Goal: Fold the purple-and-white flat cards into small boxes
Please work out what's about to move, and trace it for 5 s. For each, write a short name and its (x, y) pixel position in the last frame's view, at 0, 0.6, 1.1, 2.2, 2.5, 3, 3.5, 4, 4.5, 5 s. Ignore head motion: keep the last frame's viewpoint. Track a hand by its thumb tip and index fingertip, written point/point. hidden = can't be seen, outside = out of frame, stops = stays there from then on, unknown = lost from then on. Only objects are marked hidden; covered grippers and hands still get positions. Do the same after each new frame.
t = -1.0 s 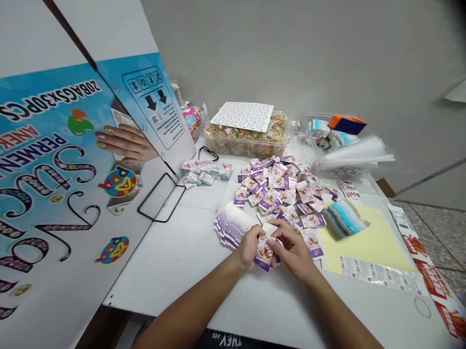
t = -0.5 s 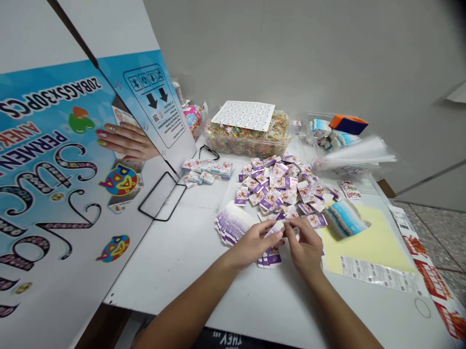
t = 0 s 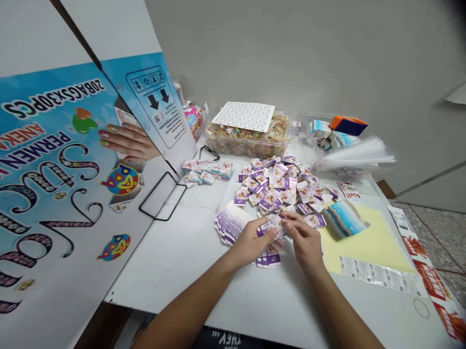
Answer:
stack of flat purple-and-white cards: (234, 224) (234, 224) (234, 224) (234, 224) (234, 224) (234, 224) (234, 224) (234, 224) (243, 237) (240, 231)
left hand: (282, 227)/(282, 223) (282, 228)/(282, 232) (282, 227)/(283, 232) (280, 226)/(280, 232) (277, 221)/(279, 231) (276, 221)/(278, 233) (277, 223)/(276, 240) (271, 219)/(267, 236) (237, 198)/(227, 194) (248, 226)/(232, 208)
right hand: (284, 225)/(279, 222) (284, 226)/(278, 221) (284, 226)/(276, 222) (282, 230)/(274, 231) (283, 230)/(272, 222) (283, 231)/(276, 226) (277, 235)/(280, 216) (280, 227)/(279, 215) (270, 241)/(281, 252) (243, 262)/(245, 255)

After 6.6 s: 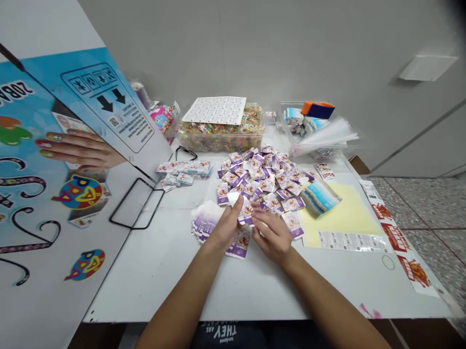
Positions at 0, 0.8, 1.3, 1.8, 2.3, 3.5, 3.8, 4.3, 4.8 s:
purple-and-white card box: (243, 209) (256, 228) (255, 233) (250, 228) (257, 213) (255, 213) stops
left hand: (245, 194)/(257, 207) (255, 205)/(265, 235) (259, 207)/(264, 211) (252, 210)/(256, 213) (259, 206)/(258, 202) (265, 219)/(261, 201) (267, 222)/(264, 202) (262, 217)/(259, 200) (261, 215)/(245, 189)
right hand: (254, 229)/(247, 223) (255, 221)/(257, 219) (253, 225)/(251, 216) (255, 221)/(252, 221) (265, 203)/(268, 202) (265, 206)/(268, 205) (265, 208)/(269, 208) (262, 211)/(261, 211) (278, 198)/(278, 189)

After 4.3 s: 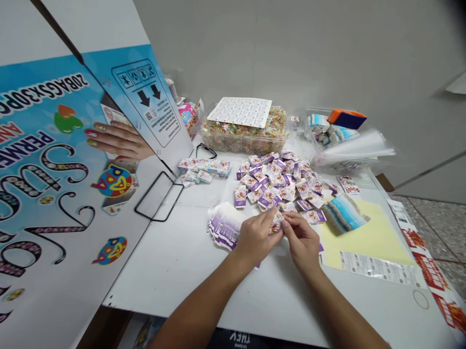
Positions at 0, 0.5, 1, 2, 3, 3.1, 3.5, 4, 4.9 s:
purple-and-white card box: hidden hidden hidden hidden (282, 208) (297, 198) (267, 208) (278, 235) (285, 230)
left hand: (284, 228)/(281, 209) (284, 226)/(271, 198) (268, 220)/(266, 197) (272, 217)/(269, 200) (277, 222)/(276, 210) (284, 225)/(281, 214) (274, 209)/(274, 209) (285, 230)/(281, 249) (291, 241)/(273, 252)
right hand: (285, 222)/(283, 222) (302, 210)/(302, 200) (270, 233)/(266, 221) (274, 229)/(274, 221) (299, 210)/(296, 211) (310, 210)/(307, 208) (273, 237)/(267, 235) (284, 244)/(282, 223) (284, 257)/(280, 245)

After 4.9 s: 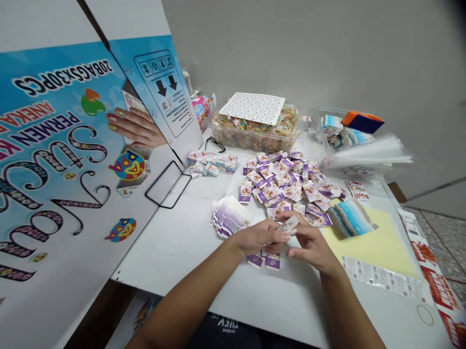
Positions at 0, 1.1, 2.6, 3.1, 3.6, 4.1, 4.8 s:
purple-and-white card box: (288, 227) (272, 229) (283, 220) (288, 223) (280, 218) (285, 220) (285, 216)
left hand: (293, 238)/(275, 247) (272, 216)/(276, 217) (282, 213)/(289, 214) (283, 217)/(290, 215) (276, 210)/(283, 210) (280, 214)/(287, 212) (277, 211)/(275, 203)
right hand: (285, 253)/(282, 241) (277, 228)/(279, 219) (291, 215)/(289, 216) (296, 213)/(295, 221) (288, 220)/(287, 214) (294, 216)/(296, 218) (291, 213)/(291, 206)

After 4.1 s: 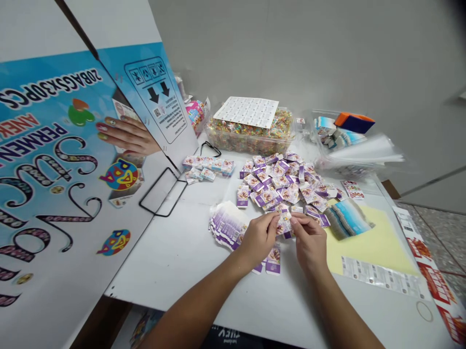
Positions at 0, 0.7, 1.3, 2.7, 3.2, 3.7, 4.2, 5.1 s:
purple-and-white card box: (284, 224) (284, 220) (276, 215) hidden hidden hidden hidden hidden
purple-and-white card box: (273, 261) (273, 261) (273, 261) (273, 261) (273, 265) (272, 266) (280, 262) (276, 229)
left hand: (279, 219)/(286, 216) (276, 215)/(273, 207) (267, 209)/(264, 204) (274, 212)/(274, 216) (280, 218)/(281, 222) (279, 218)/(280, 222) (279, 217)/(280, 221) (275, 209)/(286, 221)
right hand: (292, 220)/(295, 221) (290, 216)/(290, 209) (286, 222)/(292, 206) (269, 255)/(261, 236) (270, 254)/(260, 230) (270, 252)/(259, 228) (274, 240)/(267, 233) (280, 232)/(276, 224)

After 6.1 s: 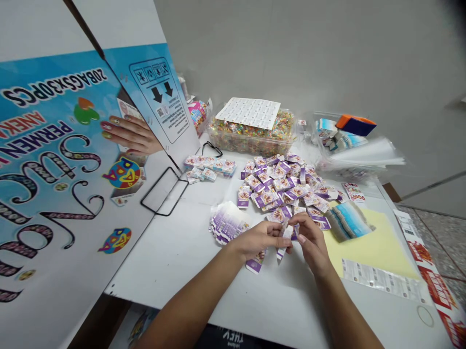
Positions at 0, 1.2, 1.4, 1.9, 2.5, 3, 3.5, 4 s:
purple-and-white card box: (285, 242) (272, 238) (272, 237) (272, 237) (273, 240) (275, 240) (274, 240) (292, 222)
left hand: (296, 245)/(295, 241) (276, 213)/(281, 224) (277, 219)/(277, 219) (273, 216)/(279, 220) (275, 216)/(280, 226) (281, 220)/(279, 230) (278, 224)/(280, 227) (272, 210)/(271, 209)
right hand: (299, 234)/(291, 225) (280, 230)/(283, 221) (279, 231)/(280, 221) (277, 235)/(273, 226) (276, 232)/(275, 229) (279, 226)/(277, 224) (277, 233)/(277, 238) (302, 214)/(305, 208)

